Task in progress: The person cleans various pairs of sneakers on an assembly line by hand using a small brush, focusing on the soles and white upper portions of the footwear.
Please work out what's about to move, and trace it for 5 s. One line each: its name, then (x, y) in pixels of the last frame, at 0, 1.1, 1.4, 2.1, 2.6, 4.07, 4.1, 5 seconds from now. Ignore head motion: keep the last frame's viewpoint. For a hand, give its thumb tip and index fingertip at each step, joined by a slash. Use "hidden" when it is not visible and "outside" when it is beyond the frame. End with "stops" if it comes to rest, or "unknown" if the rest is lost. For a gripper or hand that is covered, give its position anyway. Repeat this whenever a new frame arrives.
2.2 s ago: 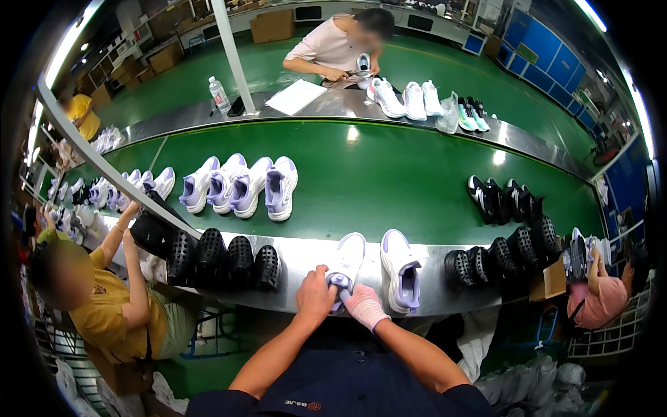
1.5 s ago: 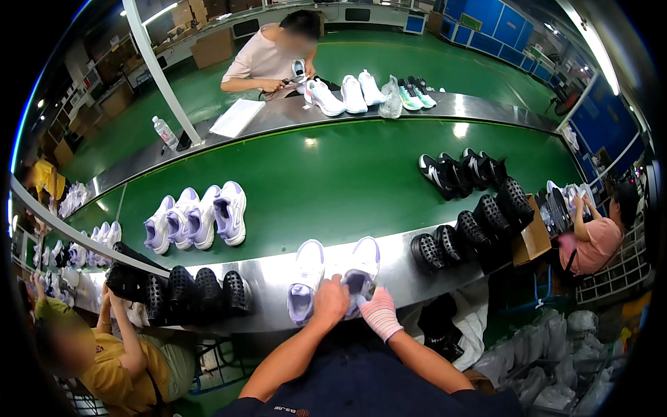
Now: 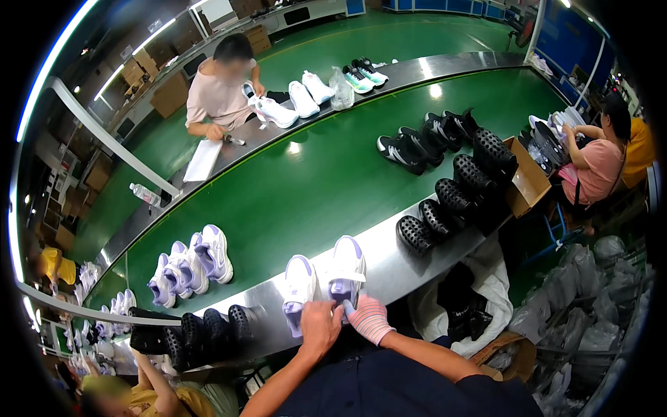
white and lavender sneaker: (299, 293) (299, 293) (299, 293) (299, 293) (299, 293) (295, 296) (294, 295) (219, 255)
white and lavender sneaker: (346, 274) (344, 283) (345, 283) (346, 281) (354, 282) (320, 285) (319, 285) (245, 234)
black strap sneaker: (398, 154) (398, 154) (398, 154) (398, 154) (398, 154) (398, 154) (398, 154) (376, 159)
black strap sneaker: (420, 147) (420, 147) (420, 147) (420, 147) (420, 147) (420, 147) (420, 147) (401, 146)
left hand: (341, 308)/(335, 304) (345, 299)/(344, 302) (345, 299)/(345, 303) (340, 299)/(342, 301) (344, 305)/(338, 303) (343, 334)/(336, 318) (340, 329)/(332, 315) (341, 307)/(324, 292)
right hand: (348, 307)/(359, 304) (336, 270)/(349, 279) (339, 272)/(350, 279) (353, 293)/(355, 298) (370, 298)/(379, 295) (341, 300)/(344, 289) (342, 300)/(344, 287) (410, 188)/(399, 171)

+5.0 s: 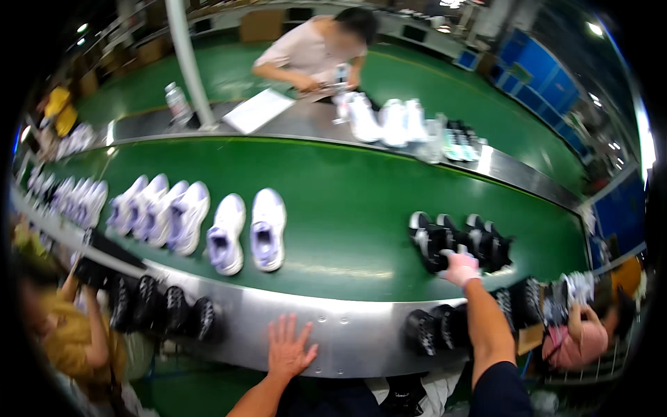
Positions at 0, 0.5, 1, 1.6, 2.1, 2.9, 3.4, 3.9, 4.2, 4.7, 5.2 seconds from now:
black strap sneaker: (425, 240) (322, 295) (273, 353) (291, 351) (291, 351) (291, 351) (291, 351) (291, 351) (291, 351) (292, 334) (292, 336)
black strap sneaker: (450, 238) (355, 293) (318, 343) (330, 353) (339, 350) (336, 344) (330, 336) (339, 327) (339, 322) (332, 329) (326, 338)
black perforated shoe insert: hidden hidden hidden (444, 323) (440, 320) (370, 378) (335, 362) hidden hidden hidden hidden
left hand: (306, 351)/(297, 329) (305, 351)/(297, 331) (318, 336)/(314, 324) (325, 325)/(314, 323) (326, 356)/(325, 345) (374, 362)/(374, 343) (325, 339)/(324, 334) (340, 349)/(331, 309) (331, 343)/(322, 314) (296, 346)/(286, 327) (184, 336)/(168, 330)
right hand: (428, 274)/(427, 252) (353, 314)/(360, 308) (308, 372)/(315, 356) (337, 338)/(341, 331) (434, 336)/(452, 329) (369, 397)/(376, 384) (336, 372)/(351, 373) (341, 346)/(353, 342) (346, 338)/(349, 338) (339, 350)/(351, 344) (310, 373)/(318, 365)

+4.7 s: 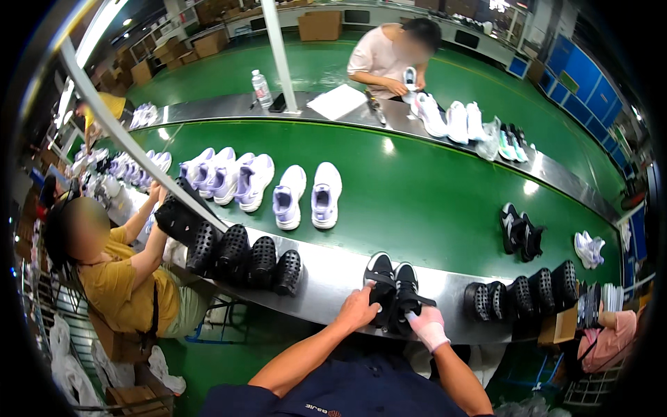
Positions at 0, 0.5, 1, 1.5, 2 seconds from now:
black perforated shoe insert: (263, 262) (265, 255) (371, 345) (384, 321) hidden
left hand: (372, 304)/(366, 286) (275, 276)/(261, 267) (380, 307)/(378, 296) (379, 294)/(375, 291) (370, 292)/(368, 292)
right hand: (409, 314)/(419, 312) (387, 324)/(394, 319) (377, 343)/(364, 344) (388, 335)/(403, 336) (375, 313)/(378, 304)

